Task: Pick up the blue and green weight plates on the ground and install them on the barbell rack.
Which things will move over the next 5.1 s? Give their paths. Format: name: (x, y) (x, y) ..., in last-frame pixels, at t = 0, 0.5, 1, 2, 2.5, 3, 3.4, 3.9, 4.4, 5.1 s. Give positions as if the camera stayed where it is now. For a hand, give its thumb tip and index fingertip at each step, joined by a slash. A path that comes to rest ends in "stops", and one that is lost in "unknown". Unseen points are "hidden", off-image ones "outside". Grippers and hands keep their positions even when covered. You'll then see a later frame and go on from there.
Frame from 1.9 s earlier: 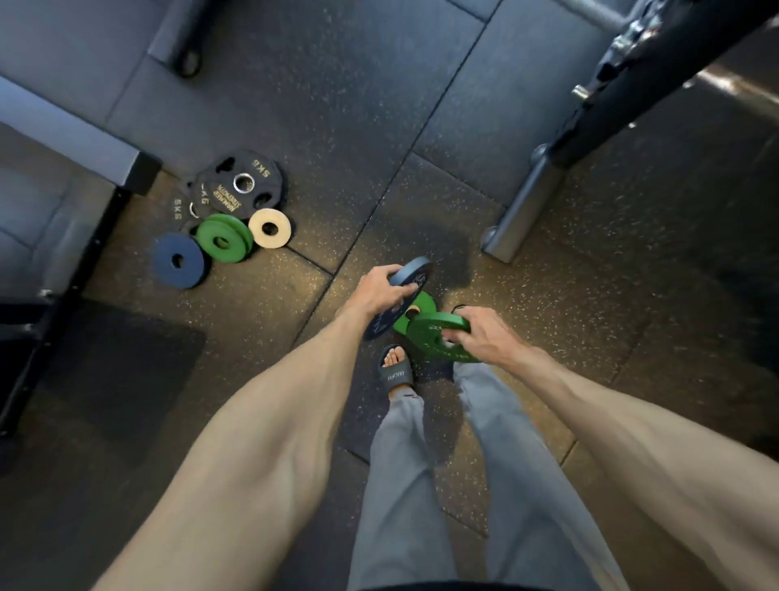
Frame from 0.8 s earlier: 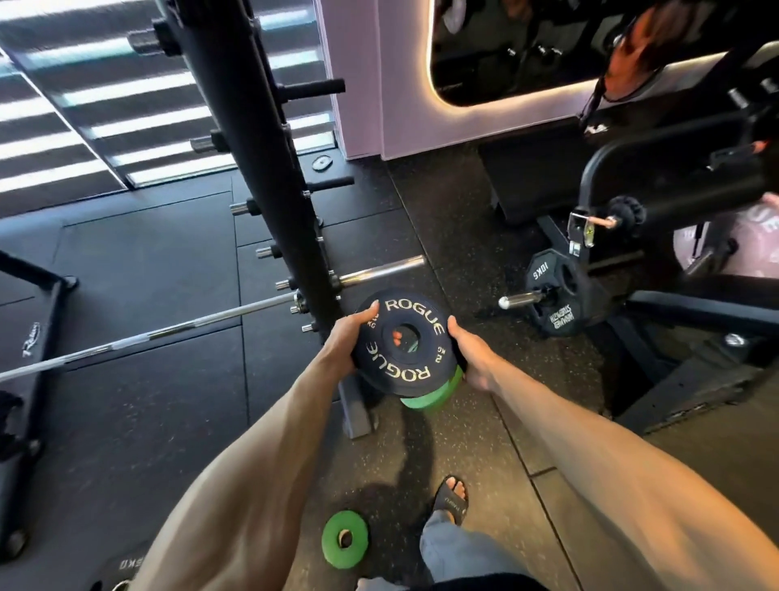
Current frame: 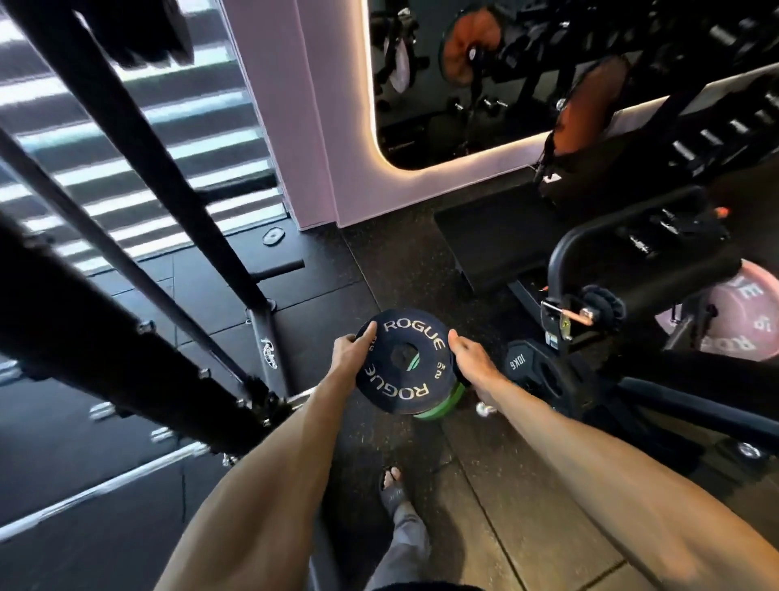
blue Rogue weight plate: (405, 358) (415, 271) (409, 197) (302, 177) (279, 190) (272, 192) (265, 193) (238, 185) (206, 190) (205, 194)
green Rogue weight plate: (438, 397) (440, 293) (434, 205) (330, 171) (309, 176) (296, 175) (291, 177) (292, 178) (294, 175) (279, 169)
left hand: (378, 323)/(375, 344) (394, 234)/(391, 255) (391, 162)/(387, 185) (279, 153)/(281, 167) (262, 166)/(261, 180) (260, 166)/(258, 174) (266, 170)/(255, 171) (237, 173)/(225, 175) (209, 182)/(191, 180) (254, 169)/(270, 184)
right hand: (449, 331)/(437, 350) (452, 236)/(447, 262) (438, 165)/(436, 186) (308, 140)/(314, 158) (274, 157)/(281, 172) (265, 168)/(272, 180) (268, 173)/(271, 187) (285, 181)/(277, 189) (291, 176)/(276, 183) (259, 164)/(262, 170)

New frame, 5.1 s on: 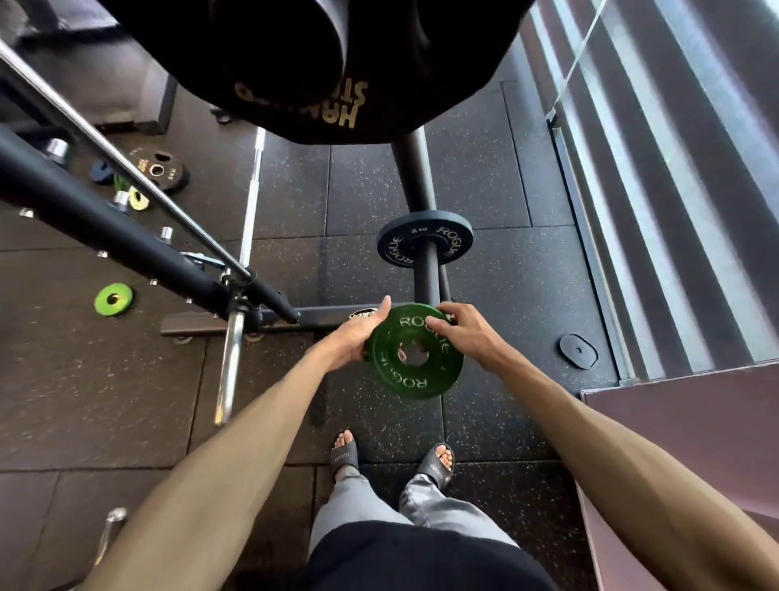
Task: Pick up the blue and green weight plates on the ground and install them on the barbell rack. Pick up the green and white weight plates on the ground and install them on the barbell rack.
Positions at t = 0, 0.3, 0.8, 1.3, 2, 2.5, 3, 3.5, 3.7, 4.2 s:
green Rogue weight plate: (415, 351) (424, 338) (431, 310) (429, 255) (423, 259) hidden hidden hidden hidden hidden
left hand: (399, 305)/(405, 331) (414, 333)/(408, 320) (409, 309)/(405, 298) (406, 256)/(398, 248) (274, 421)/(268, 425) (26, 556)/(37, 564) outside outside outside outside
right hand: (429, 318)/(427, 321) (443, 317)/(445, 314) (454, 309)/(458, 308) (457, 254)/(460, 249) (353, 412)/(366, 409) (42, 503)/(65, 489) outside outside outside outside

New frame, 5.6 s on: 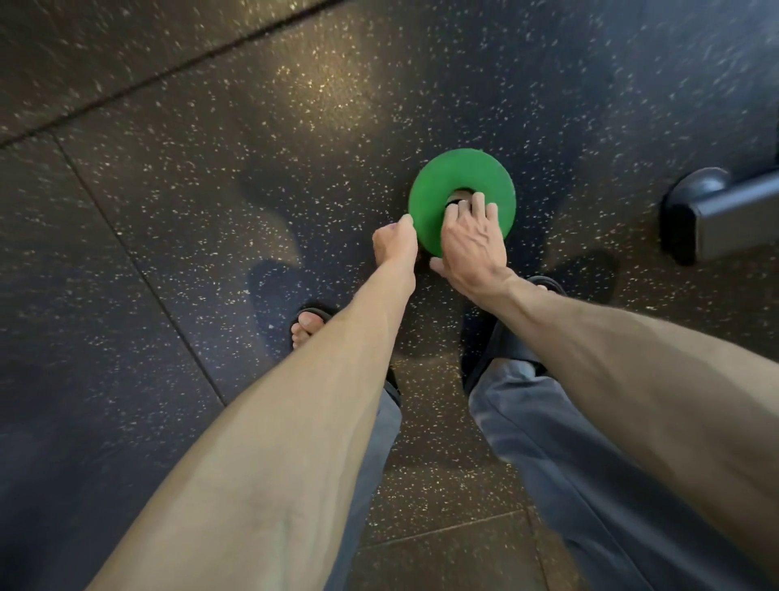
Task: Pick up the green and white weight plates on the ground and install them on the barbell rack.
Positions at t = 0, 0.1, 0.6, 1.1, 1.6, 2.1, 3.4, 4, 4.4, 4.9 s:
green Rogue weight plate: (461, 201) (459, 208) (532, 178) (555, 231) (586, 264) hidden hidden hidden hidden hidden
small white weight plate: hidden hidden (457, 215) (455, 215) (520, 206) hidden hidden hidden hidden hidden
left hand: (408, 216)/(415, 231) (396, 212)/(411, 234) (463, 262)/(458, 230) (451, 257)/(455, 226) (521, 207)/(497, 218) unknown
right hand: (433, 260)/(459, 223) (422, 259)/(454, 226) (541, 198)/(541, 209) (568, 237)/(556, 245) (639, 240)/(597, 268) unknown

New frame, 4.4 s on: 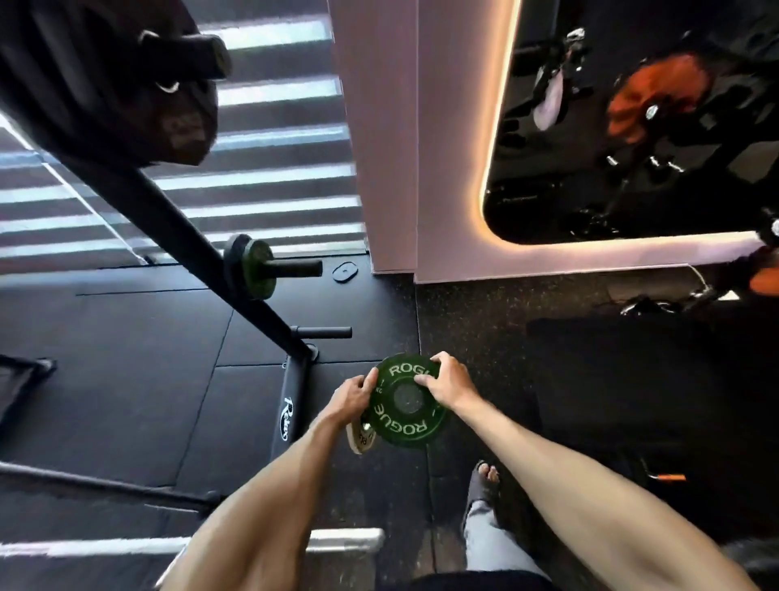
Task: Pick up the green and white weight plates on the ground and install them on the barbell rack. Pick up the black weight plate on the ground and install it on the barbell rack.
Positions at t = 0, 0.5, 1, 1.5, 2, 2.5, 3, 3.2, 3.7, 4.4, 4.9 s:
green Rogue weight plate: (409, 398) (385, 324) (347, 289) (317, 288) (284, 295) (266, 289) (266, 289) (266, 289) (266, 289) (266, 289) hidden
small white weight plate: (360, 430) (368, 343) (339, 310) (329, 303) (316, 298) (311, 281) (319, 254) (314, 256) (282, 255) hidden hidden
left hand: (378, 365)/(378, 389) (357, 295)/(364, 317) (338, 277)/(332, 286) (314, 273)/(307, 285) (286, 291)/(270, 295) (290, 280)/(298, 279) (308, 253)/(307, 259) (306, 267)/(304, 266) (286, 267)/(273, 269) (415, 475)/(418, 479) outside
right hand: (416, 374)/(431, 361) (388, 290)/(393, 281) (340, 255)/(339, 244) (310, 249)/(304, 242) (286, 252)/(270, 247) (277, 233)/(284, 236) (312, 244)/(312, 241) (315, 247)/(313, 244) (292, 245)/(278, 245) (386, 441)/(382, 449) outside

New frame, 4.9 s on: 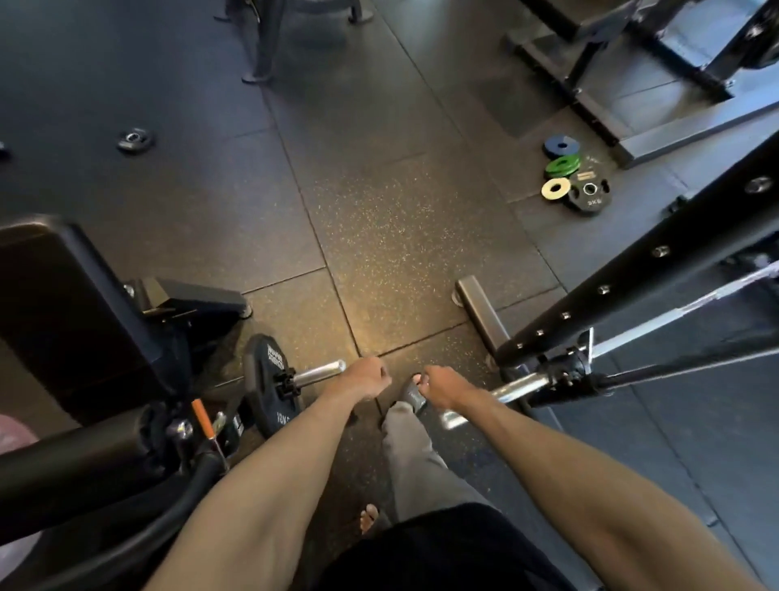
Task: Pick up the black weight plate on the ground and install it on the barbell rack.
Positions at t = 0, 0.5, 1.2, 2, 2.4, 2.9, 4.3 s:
black 5 kg Hammer Strength plate: (590, 189) (590, 189) (590, 189) (590, 189) (590, 189) (590, 189) (665, 120)
left hand: (387, 377)/(384, 383) (418, 216)/(415, 224) (491, 87)/(487, 94) (612, 60)/(607, 64) (638, 77)/(639, 76) (605, 147)/(602, 154) (646, 120)/(645, 128)
right hand: (422, 385)/(427, 391) (447, 228)/(448, 236) (507, 100)/(505, 111) (617, 72)/(610, 83) (646, 77)/(641, 85) (631, 145)/(628, 152) (702, 112)/(707, 119)

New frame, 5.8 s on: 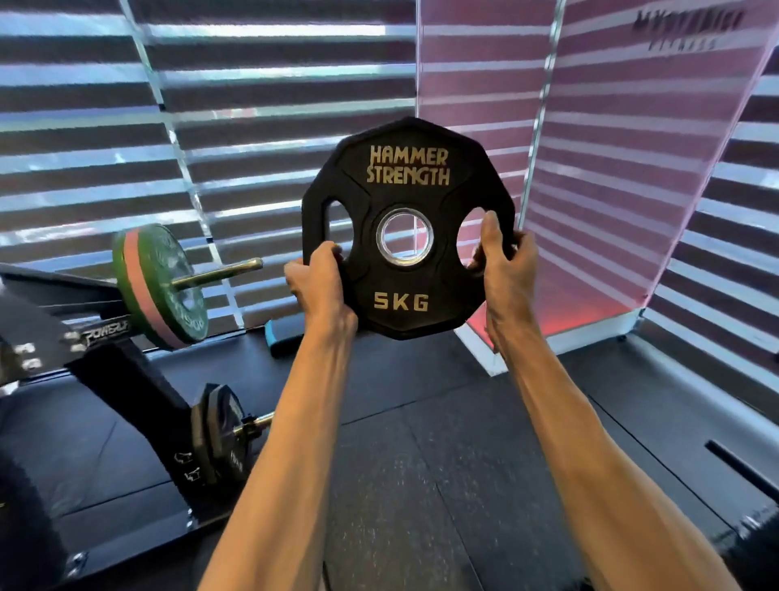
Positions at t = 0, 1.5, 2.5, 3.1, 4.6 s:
black 5 kg Hammer Strength plate: (405, 235) (683, 154) outside outside outside
left hand: (339, 251)/(328, 254) (677, 157)/(679, 158) outside outside (637, 367)/(630, 363)
right hand: (487, 216)/(484, 235) (722, 150)/(720, 165) outside outside (608, 371)/(596, 368)

